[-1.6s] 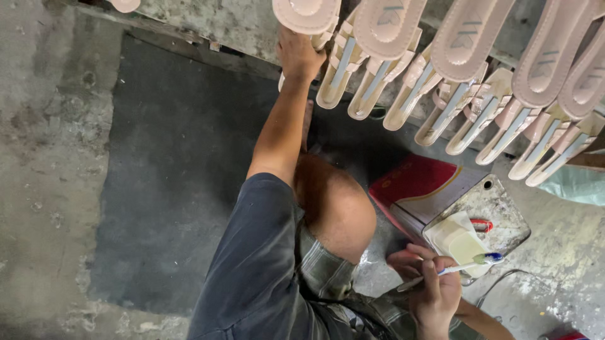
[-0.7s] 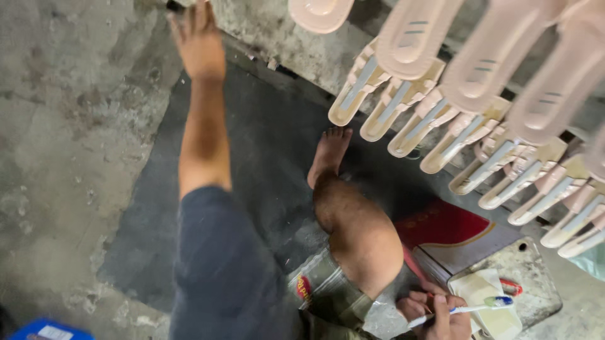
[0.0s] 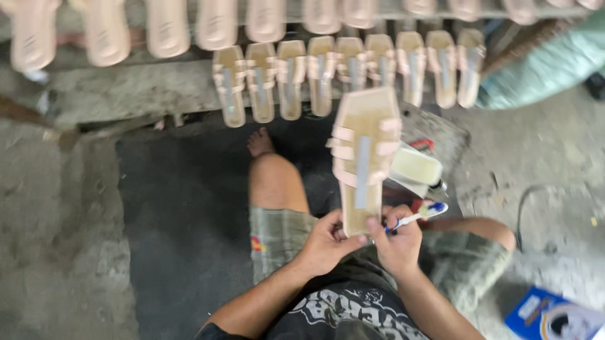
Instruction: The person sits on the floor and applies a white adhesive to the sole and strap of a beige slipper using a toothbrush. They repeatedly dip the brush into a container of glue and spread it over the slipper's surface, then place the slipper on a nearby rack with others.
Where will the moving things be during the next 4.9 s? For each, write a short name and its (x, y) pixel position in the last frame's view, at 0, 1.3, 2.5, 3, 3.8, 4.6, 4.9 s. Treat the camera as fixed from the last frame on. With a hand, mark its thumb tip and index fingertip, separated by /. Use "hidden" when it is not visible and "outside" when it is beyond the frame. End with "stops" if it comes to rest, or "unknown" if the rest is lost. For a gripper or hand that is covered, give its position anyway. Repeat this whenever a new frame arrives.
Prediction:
white and blue toothbrush: (414, 217) (434, 211) (408, 245) (415, 254) (423, 267) (436, 270) (453, 289)
beige strappy slipper: (364, 161) (364, 210) (393, 217) (406, 241) (412, 248) (423, 271) (422, 276)
left hand: (361, 238)/(359, 219) (377, 237)/(350, 182) (395, 256)/(392, 239) (404, 280)/(398, 228) (411, 296)/(403, 221) (416, 305)/(409, 220) (410, 303)/(408, 220)
right hand: (372, 219)/(389, 224) (441, 218)/(437, 208) (415, 252)/(417, 245) (423, 256)/(426, 251) (429, 268)/(433, 262) (446, 264)/(450, 258) (463, 280)/(462, 271)

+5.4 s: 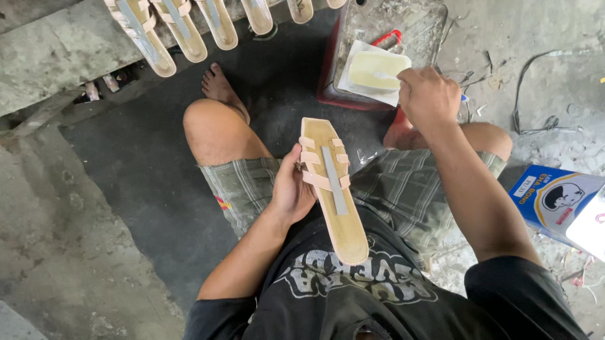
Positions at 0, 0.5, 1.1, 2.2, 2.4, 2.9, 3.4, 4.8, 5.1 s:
white and blue toothbrush: (395, 79) (393, 146) (385, 154) (386, 174) (381, 175) (373, 214) (397, 78) (382, 170) (381, 172)
beige strappy slipper: (332, 187) (352, 185) (359, 191) (357, 189) (359, 195) (344, 208) (341, 202) (356, 186) (356, 186)
left hand: (297, 143)/(334, 141) (330, 155)/(329, 120) (345, 167)/(343, 125) (336, 166)/(335, 124) (332, 165)/(340, 123) (310, 166)/(327, 138) (314, 174)/(326, 135) (340, 165)/(329, 121) (340, 168)/(329, 121)
right hand: (404, 82)/(403, 77) (396, 150)/(395, 142) (398, 156)/(397, 149) (397, 170)/(398, 165) (389, 169)/(390, 162) (380, 213)/(376, 208) (403, 81)/(403, 76) (395, 172)/(395, 166) (394, 171)/(395, 167)

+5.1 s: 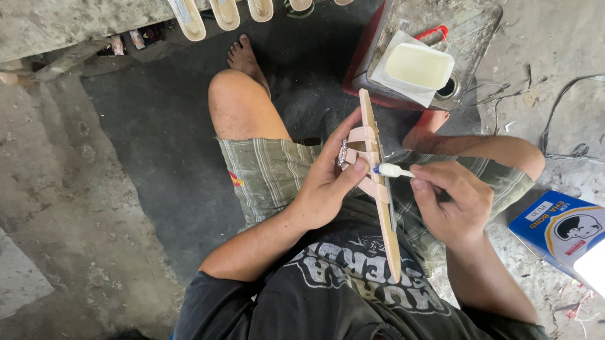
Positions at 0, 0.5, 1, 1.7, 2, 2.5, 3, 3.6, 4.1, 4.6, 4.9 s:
white and blue toothbrush: (405, 173) (404, 189) (404, 163) (429, 80) (446, 119) (406, 177) (410, 194) (412, 193) (417, 198) (419, 202) (414, 205)
beige strappy slipper: (377, 183) (374, 180) (371, 203) (359, 181) (358, 169) (377, 184) (370, 174) (376, 182) (376, 178) (372, 173) (369, 171)
left hand: (365, 162)/(360, 112) (358, 171)/(350, 114) (352, 188)/(364, 137) (344, 166)/(333, 120) (345, 158)/(328, 104) (369, 184)/(355, 115) (363, 171)/(339, 108) (370, 185)/(352, 117) (368, 181)/(345, 114) (370, 183)/(342, 113) (367, 182)/(336, 112)
right hand: (418, 174)/(421, 171) (413, 190)/(415, 184) (415, 171)/(419, 165) (437, 83)/(437, 83) (447, 120)/(448, 115) (411, 180)/(410, 171) (419, 196)/(418, 185) (426, 193)/(426, 186) (426, 195)/(431, 190) (429, 198)/(435, 193) (422, 204)/(426, 199)

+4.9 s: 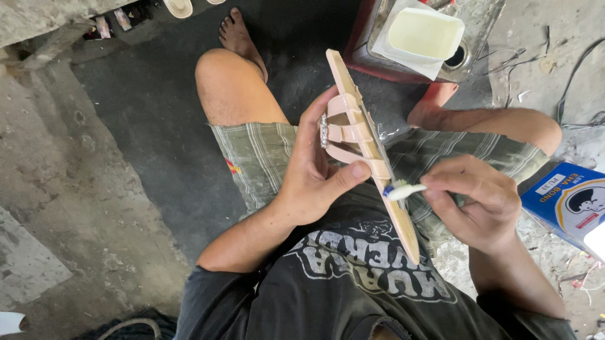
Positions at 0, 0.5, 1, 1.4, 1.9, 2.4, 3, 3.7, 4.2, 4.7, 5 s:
white and blue toothbrush: (418, 188) (469, 210) (459, 66) (454, 55) (401, 173) (401, 176) (404, 207) (423, 170) (451, 115) (446, 130) (438, 150)
beige strappy slipper: (369, 155) (389, 123) (349, 106) (339, 124) (363, 148) (367, 143) (361, 124) (387, 133) (388, 153) (397, 155) (400, 160)
left hand: (367, 167)/(332, 92) (365, 144)/(315, 68) (360, 141)/(331, 87) (353, 137)/(327, 101) (359, 147)/(358, 161) (365, 144)/(362, 154) (363, 126)/(351, 120) (376, 171)/(377, 119) (363, 184)/(389, 140) (374, 187)/(401, 126) (378, 183)/(402, 120)
right hand: (427, 186)/(430, 181) (436, 168)/(458, 164) (459, 71)/(467, 54) (462, 64)/(462, 57) (413, 176)/(408, 164) (411, 178)/(412, 170) (413, 205)/(415, 197) (429, 174)/(432, 164) (455, 122)/(465, 112) (454, 132)/(464, 132) (445, 146)/(456, 146)

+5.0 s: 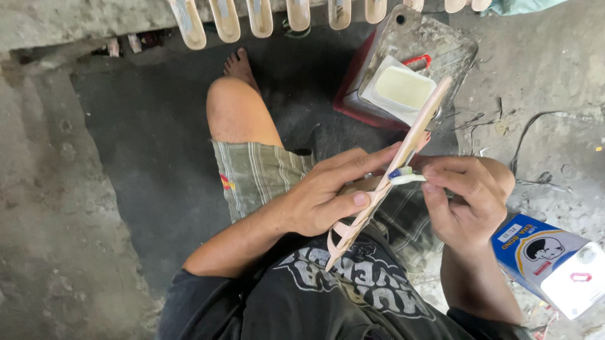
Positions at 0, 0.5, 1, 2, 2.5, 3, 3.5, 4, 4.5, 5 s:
white and blue toothbrush: (418, 178) (419, 184) (400, 198) (437, 119) (388, 181) (392, 181) (384, 193) (383, 207) (388, 196) (383, 208)
beige strappy slipper: (388, 179) (391, 176) (386, 168) (335, 146) (363, 152) (366, 152) (366, 150) stops
left hand: (369, 199)/(390, 147) (372, 201)/(392, 148) (368, 191)/(384, 137) (315, 138)/(329, 145) (349, 159)/(359, 167) (354, 161)/(368, 164) (353, 159)/(368, 161) stops
right hand: (423, 175)/(433, 175) (427, 181)/(434, 178) (410, 191)/(416, 189) (440, 122)/(442, 118) (390, 185)/(390, 176) (398, 183)/(402, 177) (391, 193)/(395, 189) (392, 205)/(394, 199) (398, 197)/(401, 191) (389, 206)/(394, 200)

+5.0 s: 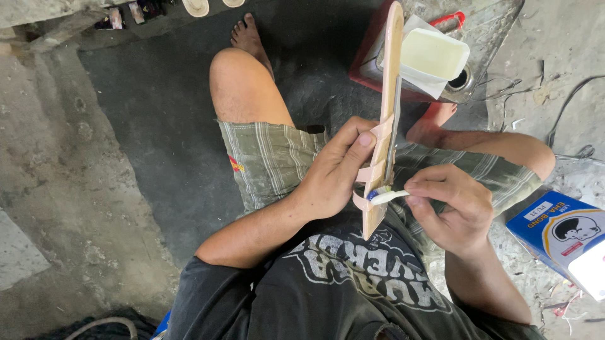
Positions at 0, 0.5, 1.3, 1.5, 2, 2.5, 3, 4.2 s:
white and blue toothbrush: (401, 194) (393, 206) (441, 94) (464, 85) (462, 33) (428, 34) (421, 85) (413, 82)
beige strappy slipper: (384, 127) (379, 130) (343, 163) (359, 149) (347, 99) outside outside outside
left hand: (367, 137)/(384, 140) (361, 135)/(377, 143) (375, 195)/(368, 135) (365, 178)/(358, 125) (313, 125)/(302, 59) (198, 10)/(125, 5) outside unknown
right hand: (407, 191)/(413, 185) (399, 204)/(401, 196) (429, 135)/(399, 114) (444, 113)/(415, 117) (402, 77)/(417, 70) (400, 44)/(413, 39) (399, 91)/(408, 96) (394, 80)/(399, 86)

